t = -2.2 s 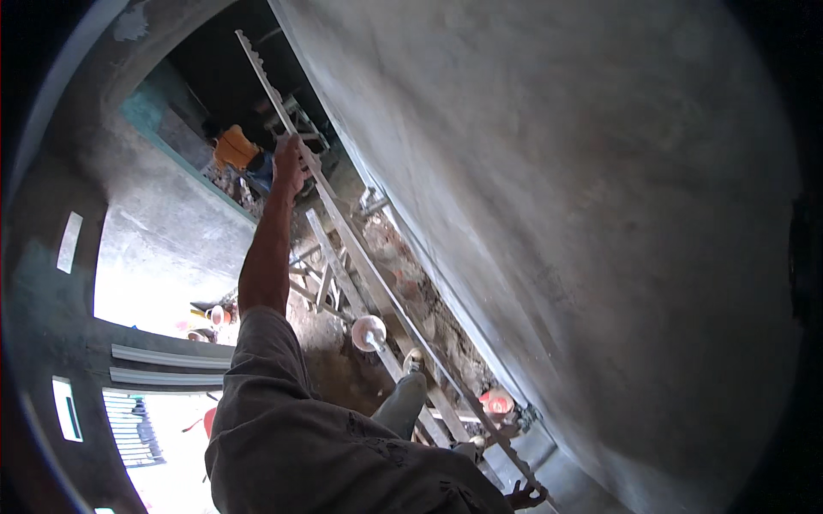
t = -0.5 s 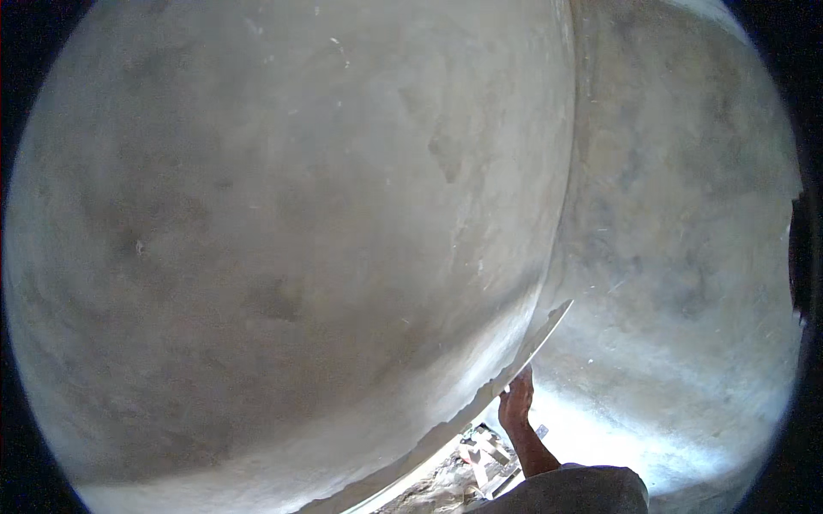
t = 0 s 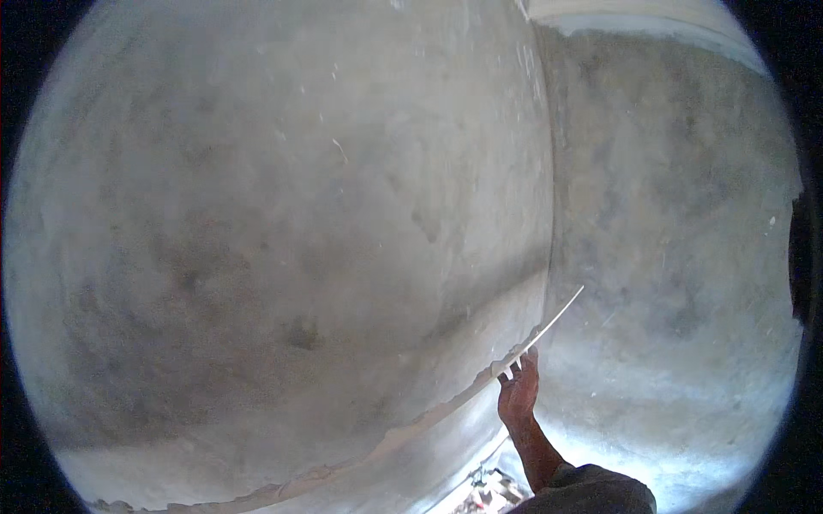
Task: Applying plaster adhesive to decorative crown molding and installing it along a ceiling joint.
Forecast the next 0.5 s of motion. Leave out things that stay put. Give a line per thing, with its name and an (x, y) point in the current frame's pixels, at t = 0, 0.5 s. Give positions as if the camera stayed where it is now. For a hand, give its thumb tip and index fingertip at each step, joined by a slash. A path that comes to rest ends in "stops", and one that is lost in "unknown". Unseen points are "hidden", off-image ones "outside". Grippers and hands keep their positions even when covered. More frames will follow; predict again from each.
long white crown molding: (309, 482) (198, 410)
right hand: (528, 358)/(527, 339) (530, 281)/(530, 260)

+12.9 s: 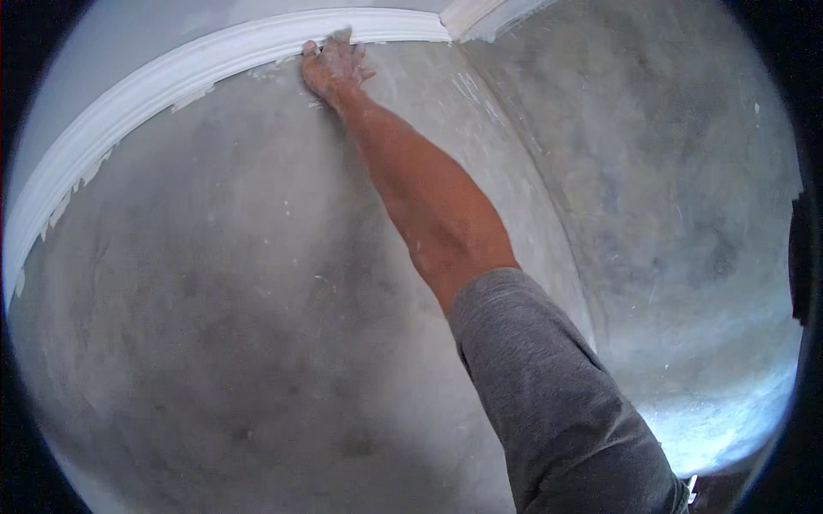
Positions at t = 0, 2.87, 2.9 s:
right hand: (308, 47)/(338, 36) (333, 59)/(338, 52) (328, 57)/(335, 51)

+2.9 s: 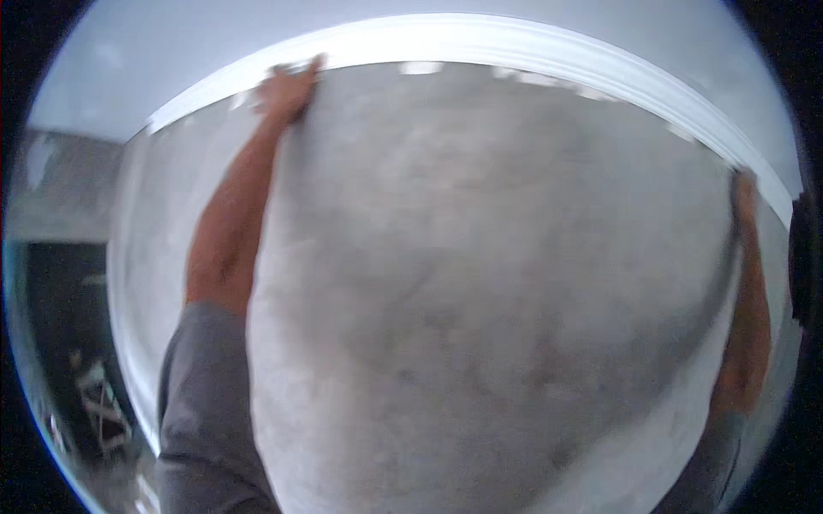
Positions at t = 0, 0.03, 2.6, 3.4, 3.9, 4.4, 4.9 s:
long white crown molding: (572, 58) (571, 58) (620, 65) (597, 58) (576, 57) (587, 60) (579, 53)
right hand: (735, 171)/(738, 167) (735, 168)/(738, 165) (748, 187)/(761, 176) (749, 187)/(759, 175) (746, 191)/(751, 173) (764, 207)/(764, 208) (695, 140)/(699, 148)

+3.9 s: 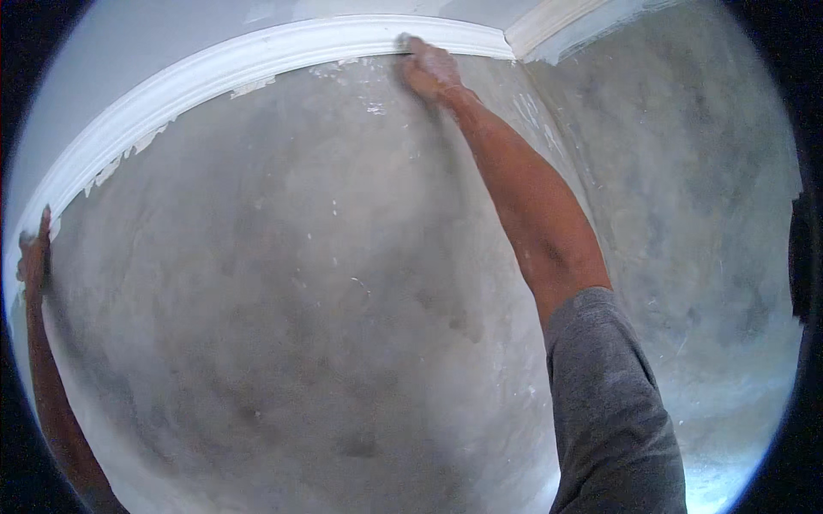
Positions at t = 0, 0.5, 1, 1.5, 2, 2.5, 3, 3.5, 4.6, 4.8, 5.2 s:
long white crown molding: (152, 103) (165, 95) (145, 101) (123, 120) (107, 130) (90, 138) (78, 152) (100, 139) (88, 157) (107, 127) (107, 134)
right hand: (399, 64)/(404, 45) (447, 62)/(451, 62) (281, 74)/(303, 75) (162, 122)/(193, 112) (100, 168)/(103, 152) (87, 185)/(81, 176) (80, 195)/(79, 197) (167, 114)/(144, 131) (285, 95)/(299, 79) (276, 33)/(281, 42) (128, 79)/(134, 89)

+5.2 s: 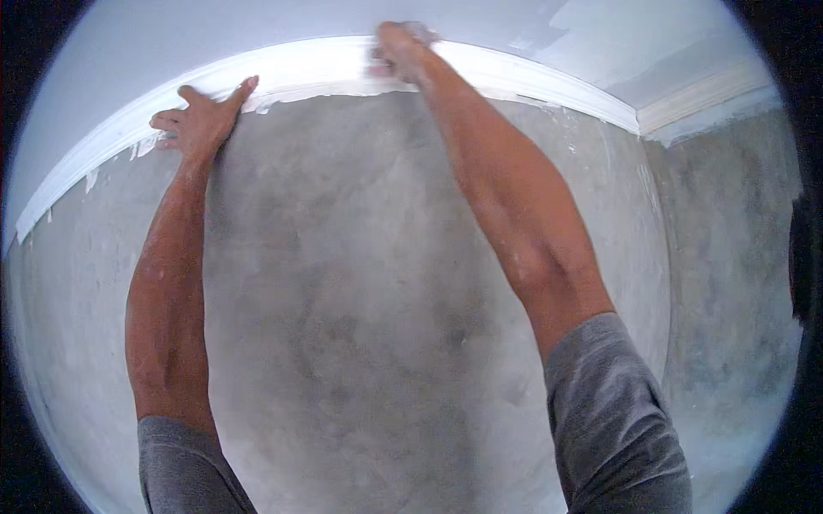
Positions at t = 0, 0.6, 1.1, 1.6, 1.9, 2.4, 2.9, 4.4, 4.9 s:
long white crown molding: (337, 60) (339, 56) (331, 55) (351, 57) (343, 56) (336, 58) (294, 64) (333, 56) (319, 61)
left hand: (257, 82)/(184, 87) (230, 89)/(166, 92) unknown
right hand: (387, 27)/(380, 38) (546, 90)/(547, 68) (562, 112)/(579, 99) (571, 118)/(585, 112) (544, 103)/(559, 88) (380, 86)/(382, 62) (332, 88)/(310, 69) (505, 95)/(475, 84) (502, 96)/(467, 80)

